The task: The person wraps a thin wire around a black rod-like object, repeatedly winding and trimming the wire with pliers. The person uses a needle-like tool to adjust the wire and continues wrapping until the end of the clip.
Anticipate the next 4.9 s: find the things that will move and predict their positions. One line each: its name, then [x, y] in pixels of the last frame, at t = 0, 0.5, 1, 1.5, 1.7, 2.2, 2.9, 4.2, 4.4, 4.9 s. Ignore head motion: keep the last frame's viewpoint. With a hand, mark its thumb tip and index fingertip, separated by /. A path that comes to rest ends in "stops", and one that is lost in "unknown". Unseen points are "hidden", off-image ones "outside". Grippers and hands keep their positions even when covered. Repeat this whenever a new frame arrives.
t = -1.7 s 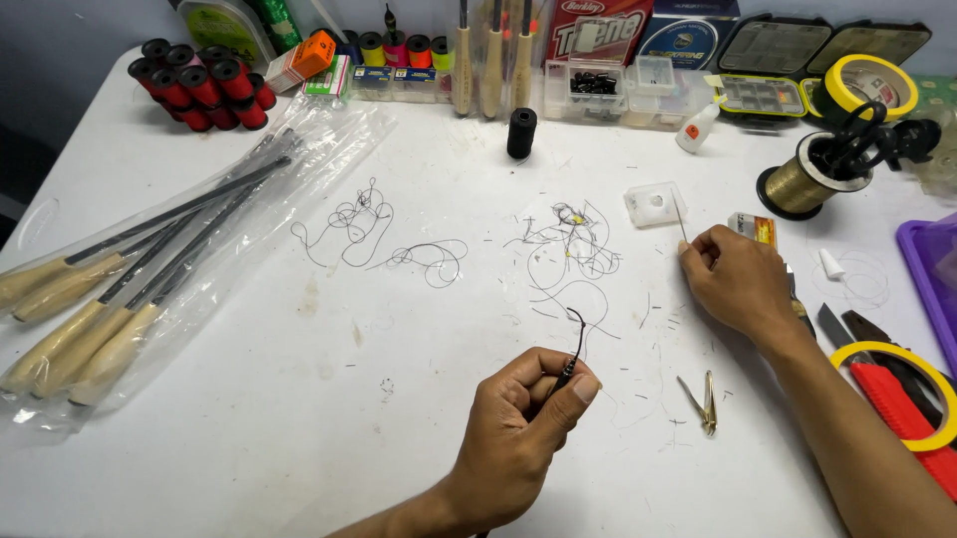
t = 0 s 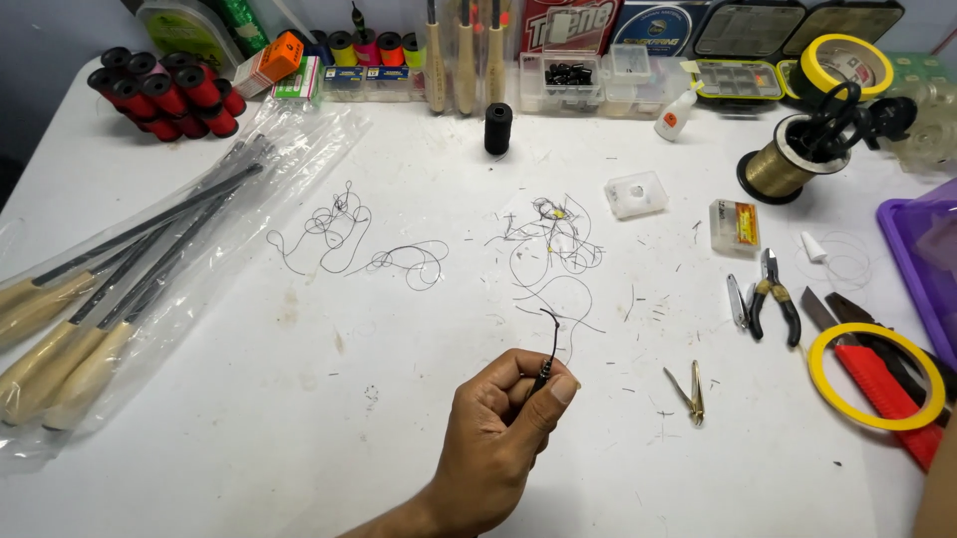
black rod with cord tip: [541, 377] [541, 377] [545, 377] [547, 377] [548, 377] [548, 377] [561, 390] stops
long metal needle: hidden [899, 228] [692, 208] [690, 208] [689, 207] [693, 203] [627, 417] [612, 409] [612, 412] [620, 413]
left hand: [566, 382]/[565, 397] [567, 380]/[566, 393] [569, 381]/[570, 395] [570, 381]/[569, 398] [570, 381]/[569, 399] [573, 382]/[570, 399] [586, 396]/[583, 402] stops

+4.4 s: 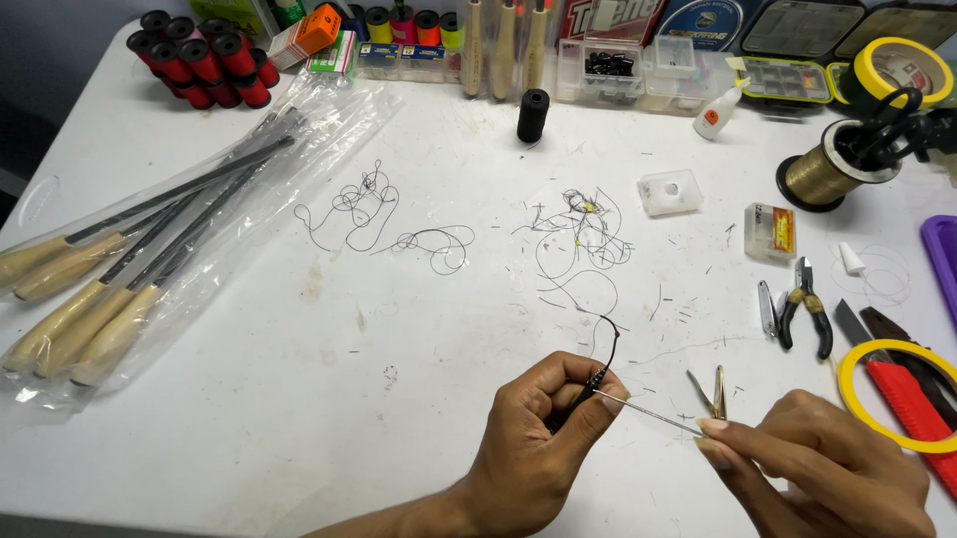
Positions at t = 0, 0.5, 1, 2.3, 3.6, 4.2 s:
black rod with cord tip: [589, 389] [589, 388] [575, 374] [579, 371] [602, 375] [603, 378]
long metal needle: [658, 415] [664, 417] [733, 214] [747, 210] [678, 405] [677, 406]
left hand: [617, 394]/[614, 404] [616, 391]/[611, 405] [602, 376]/[597, 396] [606, 370]/[602, 389] [611, 391]/[594, 349] [616, 395]/[594, 349]
right hand: [704, 427]/[711, 419] [716, 428]/[727, 414] [746, 216]/[750, 220] [758, 210]/[762, 213] [725, 425]/[742, 413] [713, 422]/[734, 410]

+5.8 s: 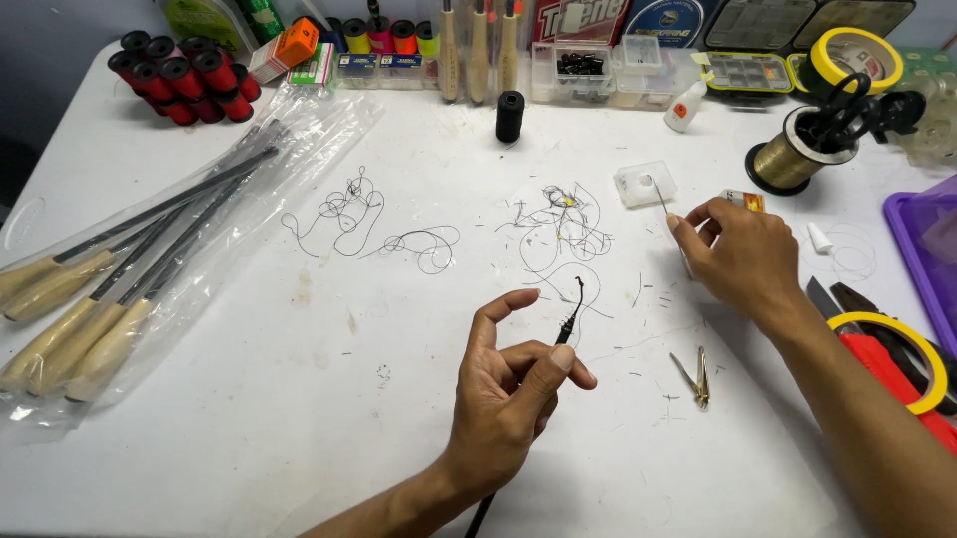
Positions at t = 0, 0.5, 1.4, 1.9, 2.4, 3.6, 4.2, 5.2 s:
black rod with cord tip: [562, 339] [560, 325] [561, 318] [558, 318] [560, 321] [570, 351] [577, 372] [585, 383]
gold nail clipper: [697, 381] [697, 381] [697, 381] [697, 381] [697, 381] [706, 362] [690, 372] [647, 393]
left hand: [564, 352]/[542, 301] [564, 338]/[541, 292] [562, 332]/[542, 289] [568, 328]/[539, 289] [567, 333]/[542, 294] [572, 344]/[574, 334] [605, 379]/[595, 353] [615, 397]/[618, 404]

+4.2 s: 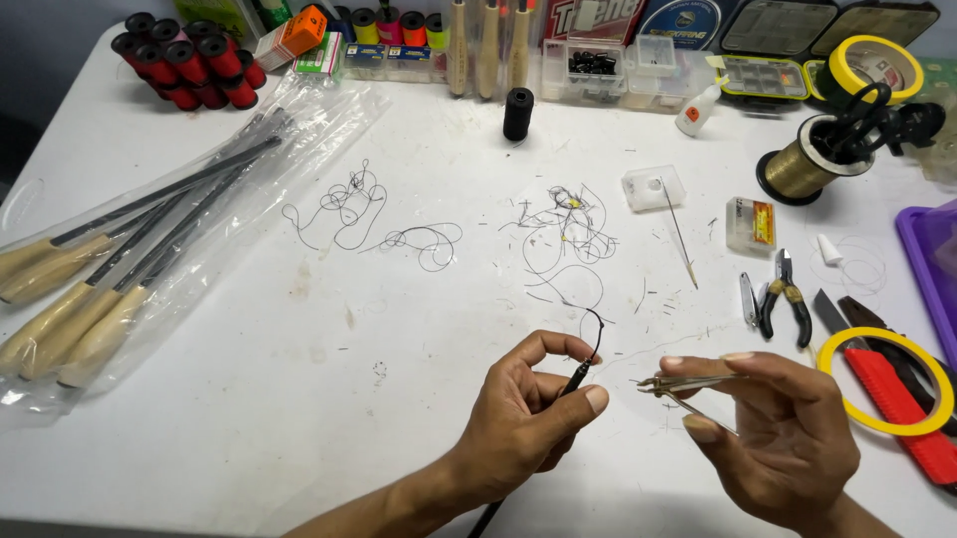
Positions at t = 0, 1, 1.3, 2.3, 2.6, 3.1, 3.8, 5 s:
black rod with cord tip: [573, 384] [580, 397] [580, 397] [584, 399] [582, 398] [560, 365] [556, 360] [586, 375]
gold nail clipper: [688, 390] [642, 410] [641, 410] [642, 413] [668, 404] [703, 428] hidden hidden
thin wire strand: [652, 348] [657, 349] [656, 350] [659, 349] [658, 350] [654, 351] [616, 383] [622, 395]
left hand: [600, 393]/[591, 365] [610, 412]/[612, 420] [610, 415]/[611, 423] [611, 422]/[600, 433] [610, 420]/[616, 429] [587, 382]/[597, 390] [582, 363]/[591, 368] [599, 390]/[611, 334]
right hand: [699, 425]/[740, 367] [648, 452]/[704, 415] [646, 453]/[703, 422] [648, 454]/[700, 425] [675, 450]/[741, 411] [671, 426]/[699, 411] [636, 387]/[626, 396] [640, 408]/[640, 399]

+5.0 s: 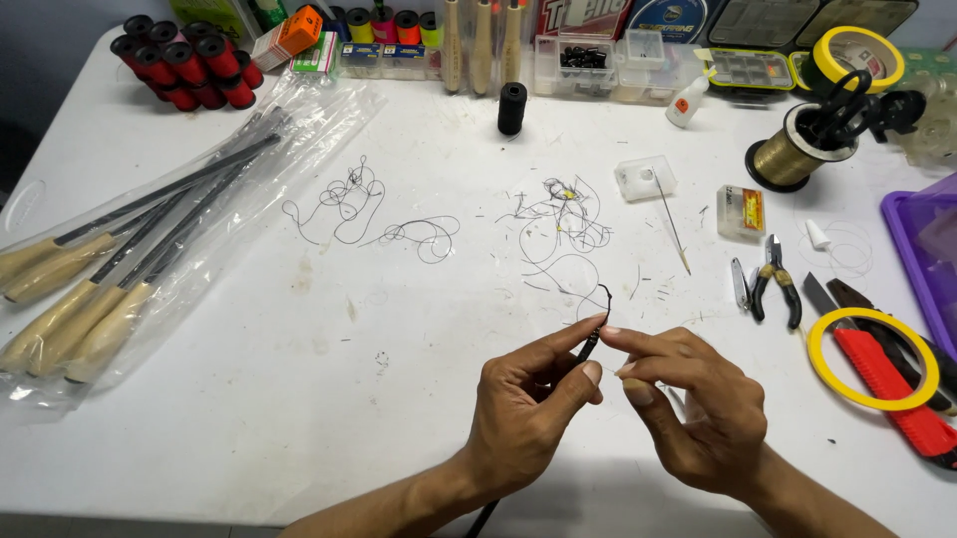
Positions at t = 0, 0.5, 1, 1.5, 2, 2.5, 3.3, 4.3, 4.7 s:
black rod with cord tip: [582, 356] [569, 380] [573, 385] [575, 384] [571, 380] [595, 373] [598, 375] [572, 382] [575, 385]
thin wire strand: [616, 374] [614, 367] [601, 367] [590, 342] [593, 320] [611, 342] [615, 349] [633, 386] [631, 390]
left hand: [594, 369]/[605, 316] [560, 357]/[576, 309] [530, 337]/[580, 314] [557, 321]/[580, 310] [586, 401]/[558, 396] [604, 395]/[615, 342] [610, 393]/[601, 342] [587, 383]/[571, 352] [590, 385]/[585, 359]
right hand: [634, 384]/[634, 376] [639, 376]/[629, 371] [618, 375]/[607, 384] [606, 350]/[591, 345] [609, 328]/[595, 326] [627, 350]/[613, 349] [636, 357]/[623, 358] [658, 397]/[666, 413] [647, 402]/[659, 412]

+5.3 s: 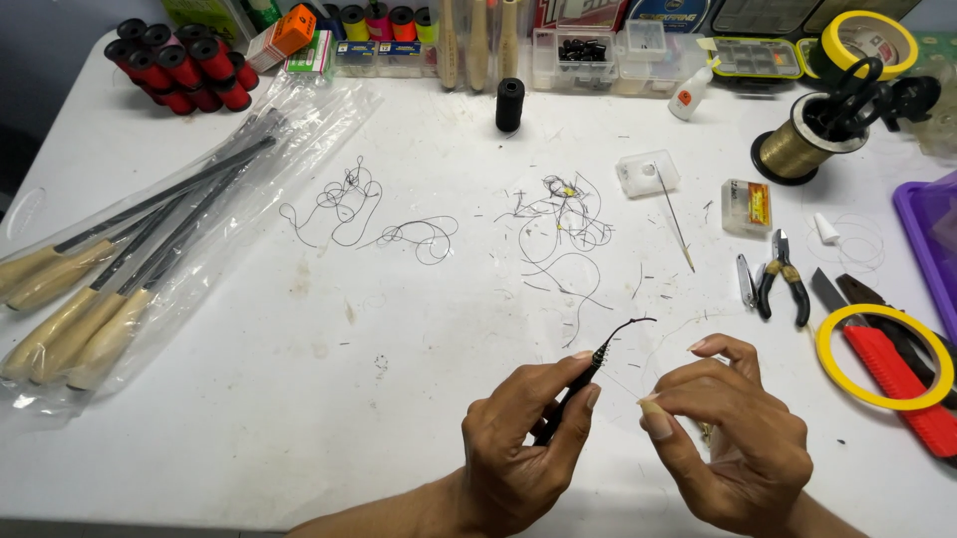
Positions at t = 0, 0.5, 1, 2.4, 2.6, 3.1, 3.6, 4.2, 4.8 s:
black rod with cord tip: [574, 390] [577, 388] [583, 387] [573, 361] [569, 353] [560, 342] [562, 340] [561, 343] [571, 361]
long metal needle: [676, 218] [676, 218] [676, 218] [676, 218] [676, 218] [687, 201] [700, 196] [709, 192] [658, 385]
thin wire strand: [630, 393] [634, 383] [637, 378] hidden [642, 370] [635, 367] [638, 365] [636, 367] [654, 339]
left hand: [588, 389]/[584, 361] [590, 391]/[586, 361] [589, 399]/[590, 366] [584, 377]/[580, 343] [579, 368]/[577, 335] [568, 359]/[566, 325] [570, 359]/[568, 325] [572, 360]/[568, 326] [580, 377]/[577, 342]
right hand: [647, 405]/[658, 413] [658, 396]/[668, 406] [661, 383]/[670, 395] [638, 343]/[634, 322] [682, 227]/[694, 223] [689, 208]/[697, 219] [700, 197]/[705, 206] [710, 191]/[714, 200] [697, 399]/[711, 388]

